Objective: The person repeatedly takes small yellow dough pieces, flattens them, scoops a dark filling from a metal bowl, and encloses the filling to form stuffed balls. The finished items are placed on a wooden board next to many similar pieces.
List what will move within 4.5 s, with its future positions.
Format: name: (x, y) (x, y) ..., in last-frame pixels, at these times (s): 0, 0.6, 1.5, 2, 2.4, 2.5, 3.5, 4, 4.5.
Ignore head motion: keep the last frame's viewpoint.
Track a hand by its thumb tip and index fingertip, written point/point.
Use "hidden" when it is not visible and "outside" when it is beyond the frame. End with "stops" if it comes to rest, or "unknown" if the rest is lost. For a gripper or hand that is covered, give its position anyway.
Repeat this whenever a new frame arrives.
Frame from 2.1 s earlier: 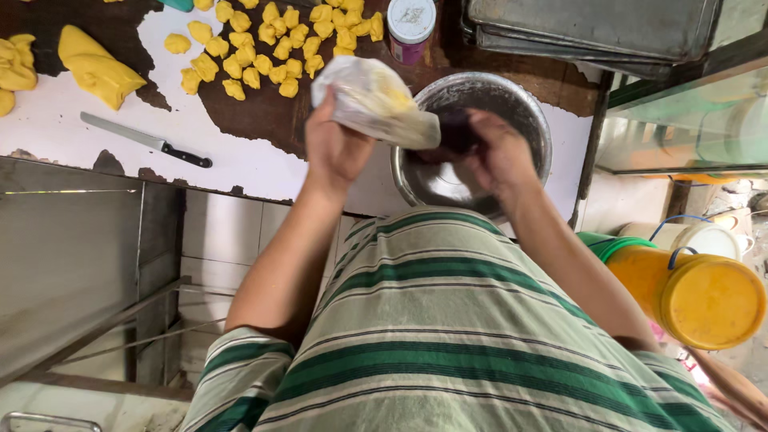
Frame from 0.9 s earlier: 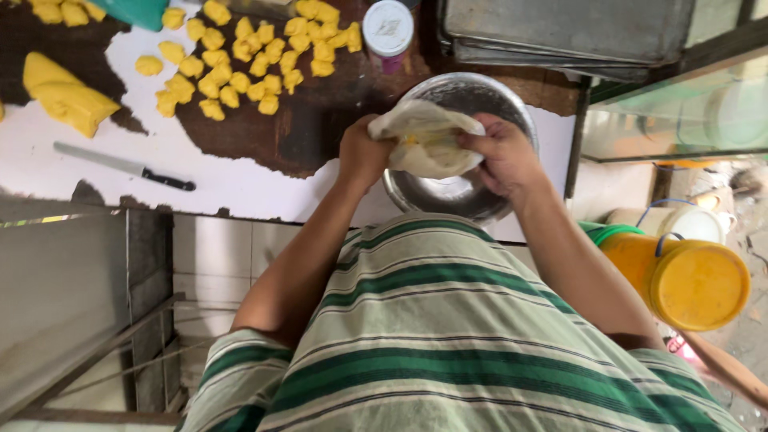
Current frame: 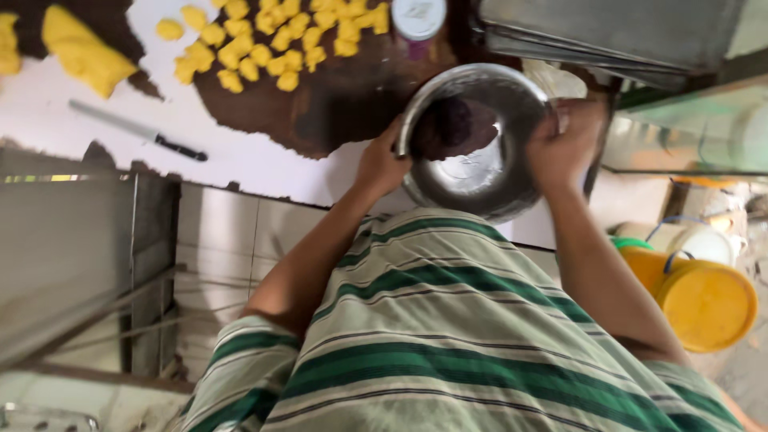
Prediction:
metal bowl: (478, 144) (511, 138) stops
small yellow dough piece: (288, 82) (288, 82) (370, 101) (412, 138) (422, 138) (425, 141) (431, 162) (423, 157) (440, 147)
left hand: (408, 158)/(399, 113) (377, 138)/(375, 133) (366, 120)/(358, 96) (422, 147)/(425, 113) (408, 130)/(424, 126) (424, 147)/(436, 129) (429, 148)/(436, 151) (413, 165)/(422, 145) (435, 155)/(444, 135)
right hand: (553, 121)/(559, 112) (461, 139)/(464, 129) (442, 150)/(452, 144) (416, 146)/(424, 124) (438, 140)/(441, 140) (445, 139)/(444, 143) (438, 158)/(427, 167) (493, 159)/(503, 158) (485, 173)/(493, 166)

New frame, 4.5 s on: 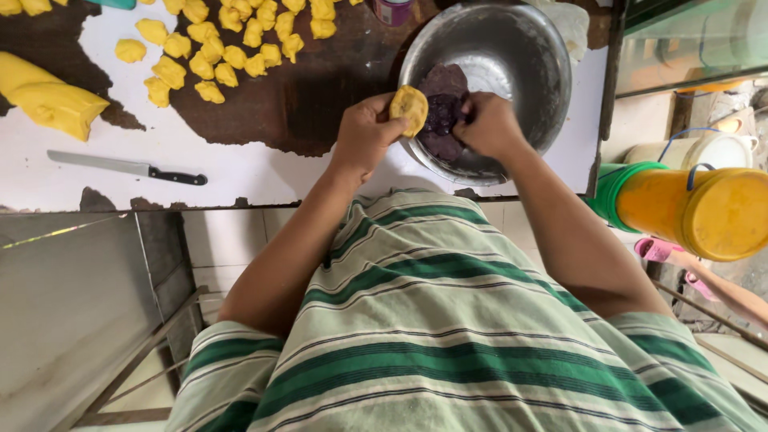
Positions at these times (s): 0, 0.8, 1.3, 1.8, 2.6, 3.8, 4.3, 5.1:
small yellow dough piece: (409, 110) (416, 110) (412, 102) (405, 107) (349, 94) (333, 98) stops
small yellow dough piece: (324, 29) (324, 29) (324, 29) (324, 29) (324, 29) (313, 40) (363, 93) (385, 91)
small yellow dough piece: (323, 11) (323, 11) (323, 11) (323, 11) (323, 11) hidden (293, 61) (314, 133)
left hand: (406, 120)/(412, 97) (412, 107)/(422, 92) (406, 99)/(411, 86) (401, 111)/(410, 86) (344, 95)/(347, 85) (283, 29)/(284, 28) (297, 55)/(289, 57) (378, 89)/(387, 83)
right hand: (463, 127)/(470, 118) (429, 124)/(424, 111) (424, 117)/(420, 99) (418, 105)/(428, 96) (362, 96)/(354, 91) (310, 57)/(321, 45) (367, 102)/(361, 86) (391, 105)/(397, 85)

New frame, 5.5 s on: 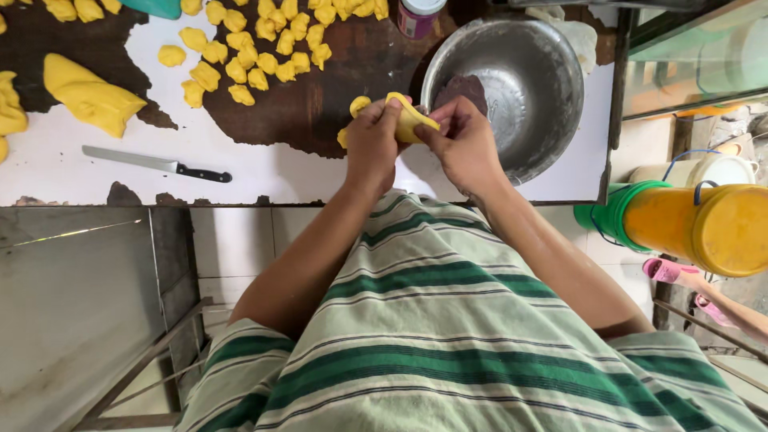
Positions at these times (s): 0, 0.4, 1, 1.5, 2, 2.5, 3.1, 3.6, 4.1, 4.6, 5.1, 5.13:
small yellow dough piece: (409, 120) (431, 140) (411, 138) (421, 135) (417, 125) (427, 126) (408, 131) (411, 127) (426, 127) (423, 135) (408, 117) (407, 118)
left hand: (393, 100)/(412, 102) (432, 144)/(438, 125) (403, 155)/(415, 122) (415, 148)/(426, 120) (420, 135)/(422, 110) (425, 133)/(431, 110) (402, 123)/(413, 111) (396, 118)/(411, 107) (424, 128)/(434, 104) (426, 138)/(432, 117) (401, 118)/(411, 96) (399, 118)/(410, 96)
right hand: (421, 130)/(434, 122) (452, 124)/(439, 136) (470, 137)/(481, 122) (473, 143)/(475, 118) (473, 124)/(473, 121) (441, 140)/(432, 126) (465, 123)/(474, 114) (448, 123)/(445, 114) (440, 128)/(441, 116) (434, 142)/(435, 131) (457, 123)/(455, 110) (457, 124)/(455, 113)

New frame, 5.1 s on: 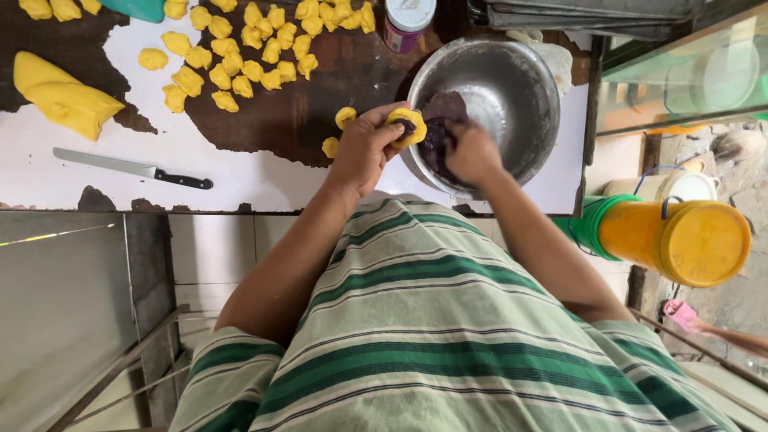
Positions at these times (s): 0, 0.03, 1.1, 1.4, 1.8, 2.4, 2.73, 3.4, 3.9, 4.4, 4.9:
small yellow dough piece: (406, 126) (402, 127) (395, 141) (420, 146) (414, 138) (435, 146) (406, 136) (330, 127) (290, 120) (298, 100) (351, 139)
small yellow dough piece: (330, 146) (330, 146) (330, 146) (330, 146) (330, 146) (330, 146) (330, 146) (330, 146) (330, 146) (330, 146) (231, 52)
left hand: (399, 126)/(409, 106) (397, 127)/(408, 106) (409, 137)/(413, 122) (418, 142)/(423, 128) (403, 132)/(410, 120) (426, 142)/(428, 122) (401, 126)/(403, 110) (359, 138)/(368, 127) (353, 147)/(350, 130) (342, 139)/(343, 132) (308, 145)/(304, 134)
right hand: (451, 134)/(449, 122) (451, 136)/(449, 125) (427, 146)/(427, 128) (434, 151)/(441, 142) (460, 151)/(464, 136) (444, 131)/(442, 127) (426, 145)/(420, 128) (388, 136)/(383, 124) (361, 143)/(362, 138) (345, 138)/(346, 133) (317, 100)/(313, 89)

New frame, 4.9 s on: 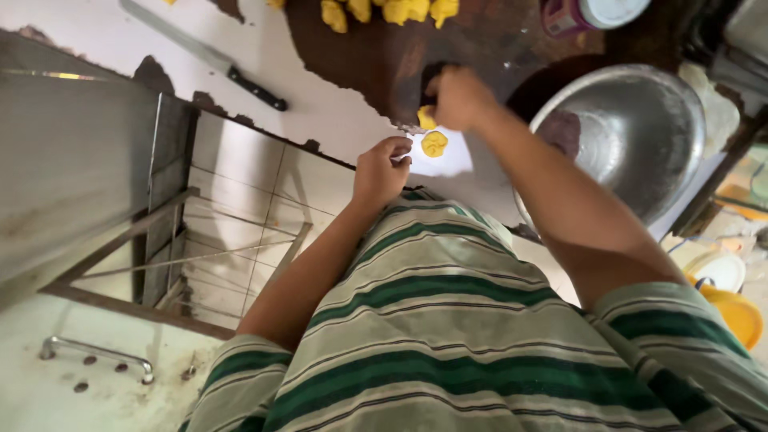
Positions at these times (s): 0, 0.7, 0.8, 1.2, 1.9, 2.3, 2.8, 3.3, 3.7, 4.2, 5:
small yellow dough piece: (427, 116) (567, 288) (602, 313) (658, 359) (573, 269) (580, 269) (622, 291) (616, 277) (598, 260) (573, 219) (584, 244)
left hand: (410, 157)/(409, 143) (501, 175)/(509, 161) (509, 178)/(513, 169) (540, 225)/(553, 219) (508, 198)/(512, 166) (524, 204)/(528, 178) (579, 223)/(591, 202) (577, 209)/(589, 203) (578, 226)/(587, 209) (554, 199)/(566, 176) (562, 210)/(572, 201)
right hand: (435, 106)/(434, 91) (502, 175)/(520, 146) (514, 186)/(535, 165) (574, 229)/(566, 235) (568, 222)/(580, 205) (587, 230)/(593, 226) (589, 230)/(598, 217) (598, 236)/(602, 226) (578, 238)/(591, 235) (564, 232)/(563, 219) (595, 249)/(603, 232)

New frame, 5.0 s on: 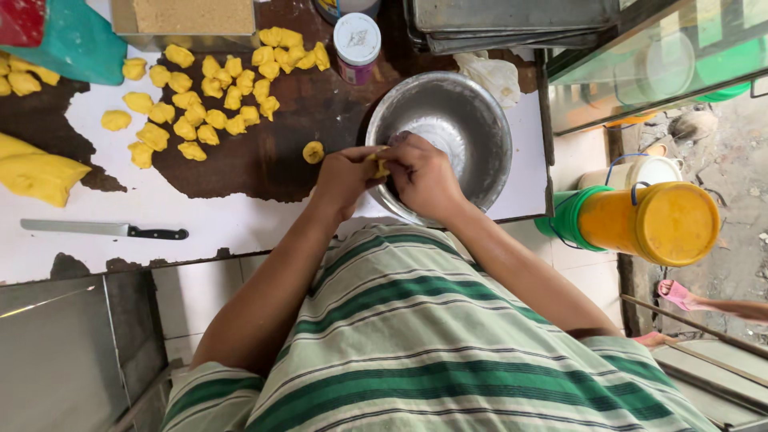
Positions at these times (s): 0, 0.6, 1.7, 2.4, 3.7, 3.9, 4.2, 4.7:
small yellow dough piece: (379, 166) (378, 160) (287, 187) stops
small yellow dough piece: hidden hidden hidden (301, 136) (349, 160) (354, 170) (346, 182) (353, 177)
left hand: (379, 158)/(385, 149) (375, 152)/(372, 149) (268, 184)/(256, 163) (287, 144)/(283, 127) (341, 171)/(349, 151) (330, 156)/(346, 157) (333, 158)/(343, 165) (337, 160)/(350, 166)
right hand: (392, 165)/(384, 149) (389, 151)/(387, 142) (295, 86)/(293, 74) (299, 152)/(290, 135) (373, 158)/(360, 151) (418, 137)/(410, 135) (437, 160)/(436, 153) (411, 183)/(411, 165)

